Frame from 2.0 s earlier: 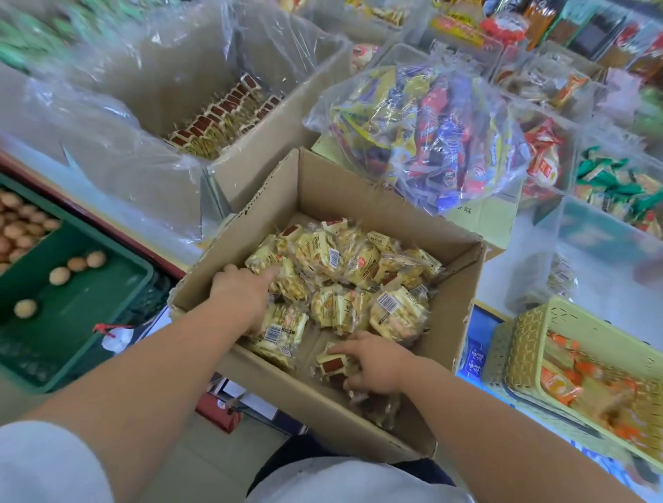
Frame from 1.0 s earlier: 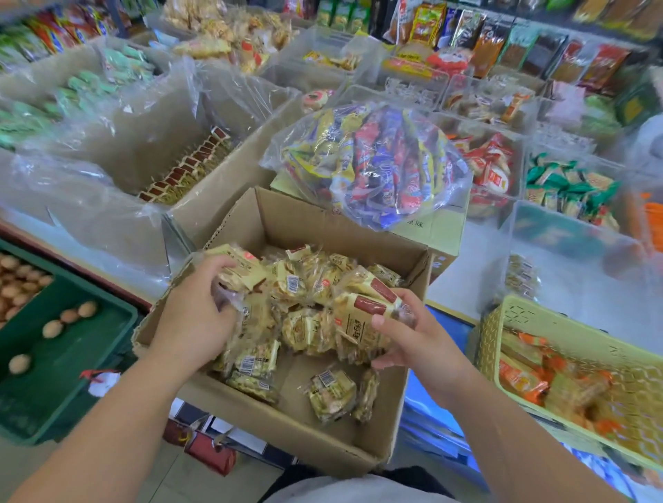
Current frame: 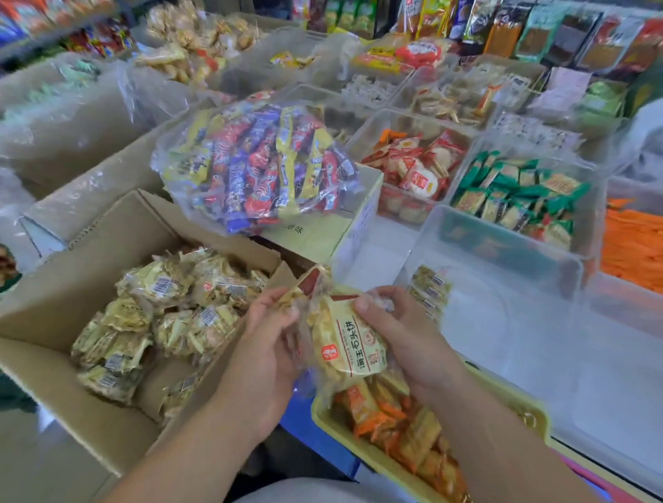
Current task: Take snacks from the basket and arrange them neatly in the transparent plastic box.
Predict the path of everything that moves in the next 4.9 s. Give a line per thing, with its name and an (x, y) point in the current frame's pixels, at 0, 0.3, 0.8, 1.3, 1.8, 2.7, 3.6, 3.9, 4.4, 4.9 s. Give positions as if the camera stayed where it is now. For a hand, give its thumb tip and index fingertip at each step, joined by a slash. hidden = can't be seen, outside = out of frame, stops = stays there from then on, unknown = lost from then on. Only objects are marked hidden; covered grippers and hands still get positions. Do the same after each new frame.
pale yellow cracker packet: (347, 340) (382, 320) (412, 297) (464, 249) (425, 274) (440, 262) stops
pale yellow cracker packet: (323, 266) (389, 267) (397, 260) (402, 261) (396, 264) (418, 281) (457, 280) (458, 249) (442, 256) (430, 265)
pale yellow cracker packet: (262, 321) (304, 316) (371, 308) (387, 299) (382, 299) (393, 305) (404, 298) (400, 295) (386, 300) (386, 302)
pale yellow cracker packet: (300, 288) (345, 270) (359, 260) (362, 247) (357, 250) (382, 252) (392, 252) (384, 251) (367, 257) (368, 256)
left hand: (304, 314)/(297, 291) (365, 295)/(341, 275) (378, 278)/(351, 260) (378, 262)/(353, 246) (369, 269)/(346, 251) (402, 256)/(380, 258) (406, 284)/(387, 248) (397, 282)/(378, 246) (383, 285)/(361, 253) (378, 288)/(363, 252)
right hand: (353, 306)/(363, 294) (397, 281)/(417, 277) (385, 320)/(433, 261) (460, 253)/(467, 250) (431, 264)/(427, 269) (418, 308)/(414, 265) (485, 280)/(459, 266) (484, 273)/(468, 243) (444, 259)/(452, 256) (431, 258)/(433, 254)

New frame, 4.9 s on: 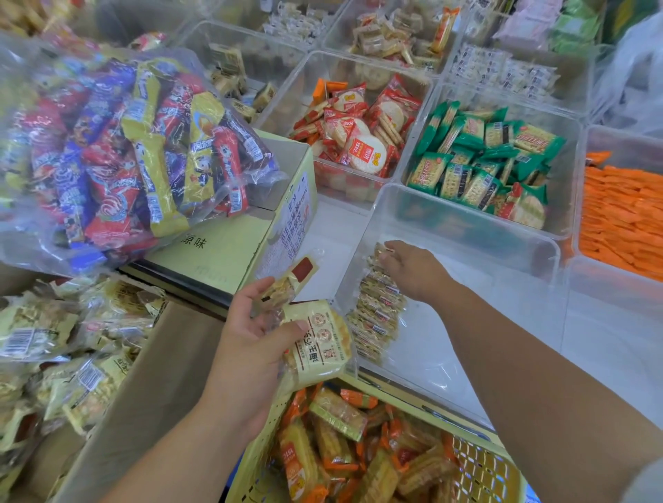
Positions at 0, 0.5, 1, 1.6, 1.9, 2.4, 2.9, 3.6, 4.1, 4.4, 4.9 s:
pale yellow cracker packet: (317, 342) (342, 315) (427, 226) (393, 251) (394, 245) stops
pale yellow cracker packet: (288, 283) (316, 261) (322, 281) (318, 288) (335, 278) (432, 225) (397, 236) (392, 233) hidden hidden hidden
left hand: (304, 326)/(280, 279) (332, 300)/(308, 261) (342, 326)/(323, 276) (327, 328)/(320, 290) (337, 306)/(327, 279) (354, 296)/(332, 268) (362, 340)/(330, 276) (356, 329)/(324, 272) (83, 421)/(83, 389) outside outside
right hand: (383, 253)/(388, 244) (323, 378)/(339, 300) (445, 238)/(436, 214) (402, 243)/(395, 240) (389, 270)/(381, 225) (443, 241)/(448, 231) (393, 225)/(395, 226) (393, 230)/(406, 221) (234, 318)/(254, 282) (3, 469)/(33, 410) (88, 431)/(67, 368)

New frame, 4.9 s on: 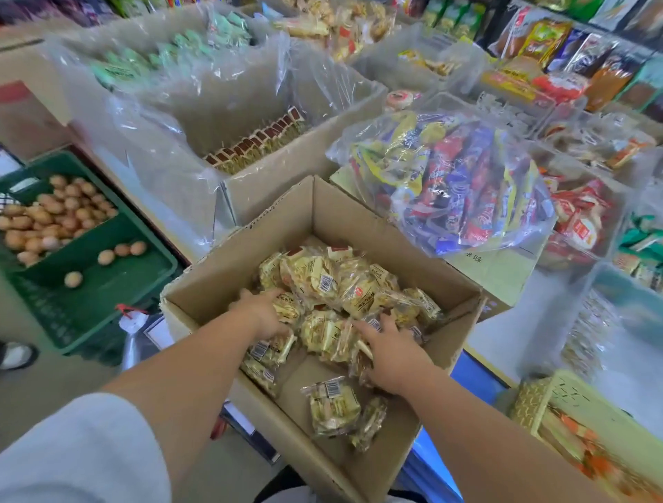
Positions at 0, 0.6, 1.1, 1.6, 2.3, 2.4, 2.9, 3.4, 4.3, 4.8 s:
pale yellow cracker packet: (365, 351) (403, 325) (470, 326) outside outside outside (607, 299) (594, 295) (617, 305) (617, 305)
pale yellow cracker packet: hidden hidden (381, 342) outside (654, 337) (628, 333) (614, 340) (628, 339) outside outside
pale yellow cracker packet: hidden hidden hidden (598, 390) (604, 349) (584, 344) (569, 345) (578, 343) (631, 402) (640, 412)
pale yellow cracker packet: (284, 309) (289, 308) (364, 295) (596, 322) (601, 295) (583, 290) (573, 293) (585, 294) (630, 328) (626, 345)
left hand: (289, 332)/(280, 287) (251, 310)/(285, 289) (346, 326)/(361, 277) (589, 356)/(614, 346) (605, 313)/(597, 296) (583, 312)/(581, 304) (572, 317)/(574, 308) (589, 319)/(585, 310) (650, 364)/(621, 345) (637, 378)/(625, 356)
right hand: (369, 371)/(354, 317) (396, 331)/(394, 304) (478, 334)/(471, 312) (662, 379)/(650, 355) outside outside (611, 311)/(602, 298) (602, 294)/(601, 312) outside outside

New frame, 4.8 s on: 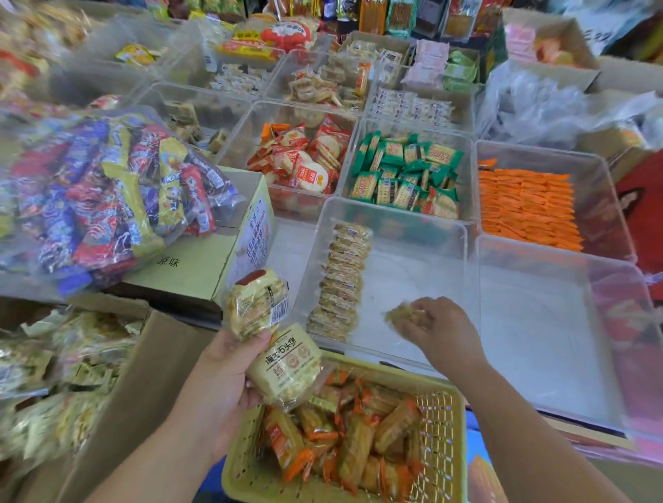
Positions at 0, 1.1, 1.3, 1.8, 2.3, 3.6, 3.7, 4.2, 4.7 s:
pale yellow cracker packet: (404, 315) hidden hidden (389, 340) stops
pale yellow cracker packet: (287, 365) (321, 351) (361, 332) (392, 328) (371, 335) (391, 333) stops
pale yellow cracker packet: (257, 303) (281, 295) (303, 293) (299, 301) (309, 310) (395, 307) (402, 292) (388, 332) (378, 332)
left hand: (268, 334)/(269, 312) (297, 323)/(300, 301) (317, 325)/(317, 301) (302, 316)/(300, 307) (312, 323)/(315, 308) (355, 336)/(351, 294) (336, 329)/(309, 278) (325, 327)/(299, 306) (327, 330)/(309, 307)
right hand: (399, 320)/(409, 314) (297, 383)/(319, 305) (343, 335)/(348, 303) (404, 335)/(396, 320) (372, 346)/(368, 322) (402, 303)/(392, 288) (415, 294)/(409, 282) (381, 314)/(379, 316) (373, 325)/(371, 317)

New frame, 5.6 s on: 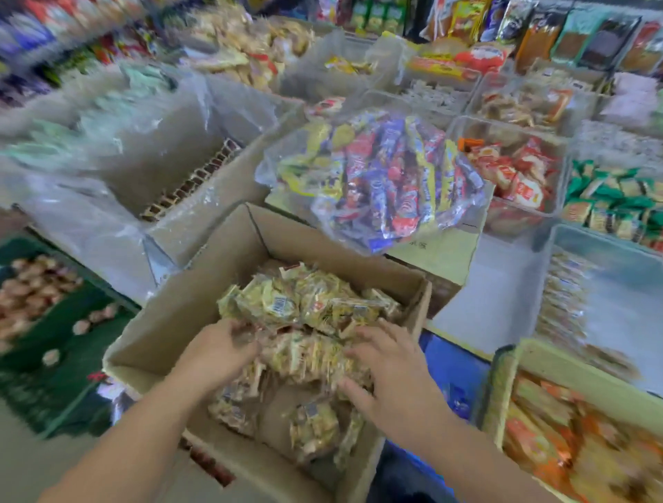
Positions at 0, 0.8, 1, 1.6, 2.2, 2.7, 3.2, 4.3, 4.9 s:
pale yellow cracker packet: hidden (241, 377) (249, 370) (253, 366) (229, 346) outside outside (655, 344) outside
pale yellow cracker packet: hidden hidden hidden (258, 386) (252, 372) (486, 392) (619, 376) (612, 327) outside
pale yellow cracker packet: hidden hidden hidden hidden hidden hidden hidden (606, 336) (645, 334)
left hand: (261, 342)/(241, 328) (251, 396)/(259, 335) (259, 398)/(261, 340) (248, 408)/(257, 348) (249, 395)/(250, 316) (483, 411)/(486, 292) (636, 406)/outside (613, 323)/(594, 321) (643, 310)/(652, 319)
right hand: (337, 377)/(342, 354) (324, 375)/(349, 375) (325, 376)/(349, 375) (323, 374)/(346, 377) (313, 371)/(325, 342) (543, 334)/(536, 315) outside/(658, 345) (601, 342)/(593, 345) (616, 347)/(609, 326)

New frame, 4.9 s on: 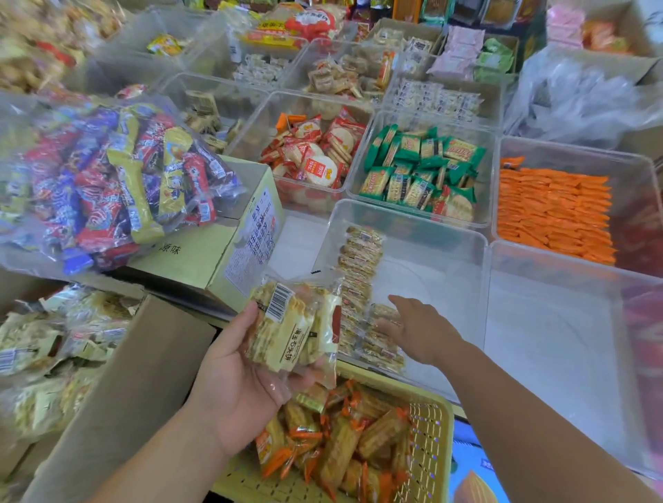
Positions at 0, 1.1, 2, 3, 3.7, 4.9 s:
pale yellow cracker packet: (321, 327) (364, 366) (385, 304) hidden (387, 317) hidden
pale yellow cracker packet: (280, 327) (328, 369) (294, 333) (379, 305) (385, 299) hidden
left hand: (265, 304)/(307, 305) (324, 382)/(354, 331) (292, 340)/(283, 310) (350, 342)/(338, 283) (339, 345)/(294, 299) (47, 394)/(42, 367)
right hand: (380, 319)/(391, 295) (350, 336)/(342, 348) (393, 307)/(388, 294) (390, 310)/(384, 291) (389, 295)/(388, 287) outside/(53, 413)

